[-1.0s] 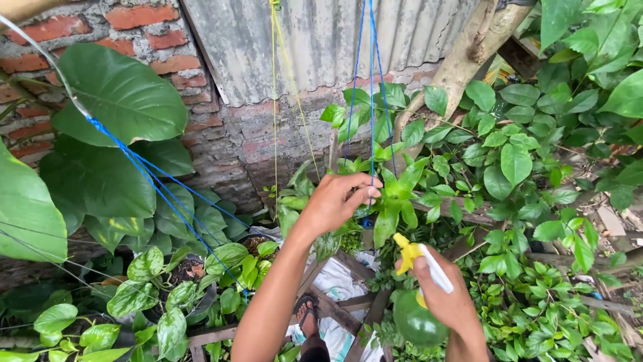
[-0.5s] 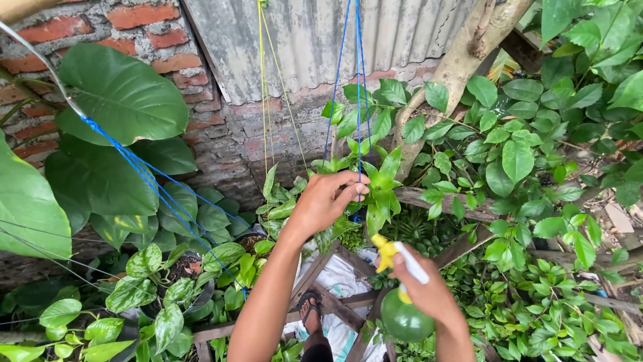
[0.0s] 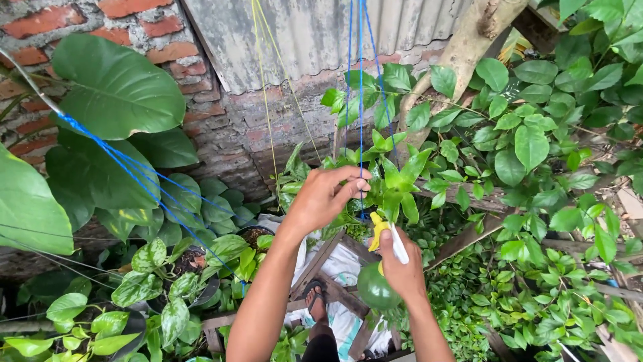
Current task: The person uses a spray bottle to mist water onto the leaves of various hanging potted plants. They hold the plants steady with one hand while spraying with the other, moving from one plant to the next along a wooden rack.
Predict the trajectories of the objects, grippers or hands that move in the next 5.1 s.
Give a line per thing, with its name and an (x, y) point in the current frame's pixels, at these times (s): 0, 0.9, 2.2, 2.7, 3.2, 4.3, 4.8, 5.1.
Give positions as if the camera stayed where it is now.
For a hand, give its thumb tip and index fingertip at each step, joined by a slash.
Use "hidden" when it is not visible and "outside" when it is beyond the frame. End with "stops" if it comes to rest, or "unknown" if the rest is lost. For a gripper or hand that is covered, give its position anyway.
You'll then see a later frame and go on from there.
green spray bottle with yellow and white trigger: (382, 271) (412, 275) (433, 242) (433, 214) (454, 261) (349, 276) (287, 323) (278, 355)
pointed-leaf potted plant with blue strings: (380, 189) (363, 188) (364, 187) (363, 186) (373, 182) (377, 151) (377, 151) hidden
left hand: (360, 183)/(371, 176) (343, 182)/(355, 173) (332, 181)/(342, 172) (331, 174)/(339, 166) (343, 179)/(354, 169) (239, 271)/(239, 263) (203, 340)/(212, 332) outside
right hand: (386, 232)/(379, 244) (426, 225)/(396, 228) (447, 183)/(417, 194) (416, 162)/(409, 176) (441, 218)/(418, 216) (330, 251)/(322, 244) (266, 301)/(260, 305) (263, 333)/(257, 327)

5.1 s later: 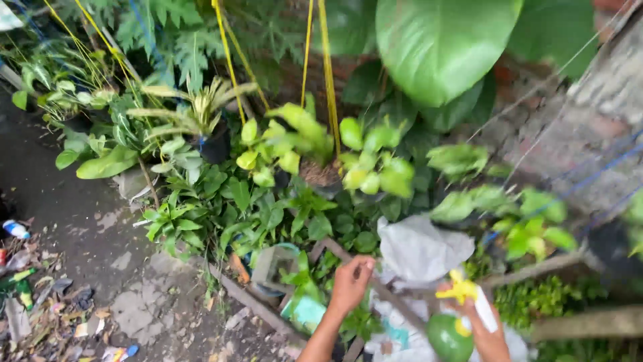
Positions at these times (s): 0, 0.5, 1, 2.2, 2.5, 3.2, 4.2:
green spray bottle with yellow and white trigger: (454, 325) (282, 360) (218, 296) (65, 145) (13, 93) (117, 279) (164, 283)
pale round-leaf plant with yellow strings: (180, 161) (180, 161) (180, 161) (180, 161) (180, 161) (180, 161) (162, 321)
left hand: (370, 261)/(375, 263) (226, 317)/(240, 317) (133, 302)/(143, 305) (97, 224)/(108, 224) (67, 231)/(78, 229) (97, 285)/(101, 277) (133, 296)/(140, 297)
right hand: (465, 296)/(449, 285) (293, 324)/(287, 319) (213, 268)/(215, 270) unknown

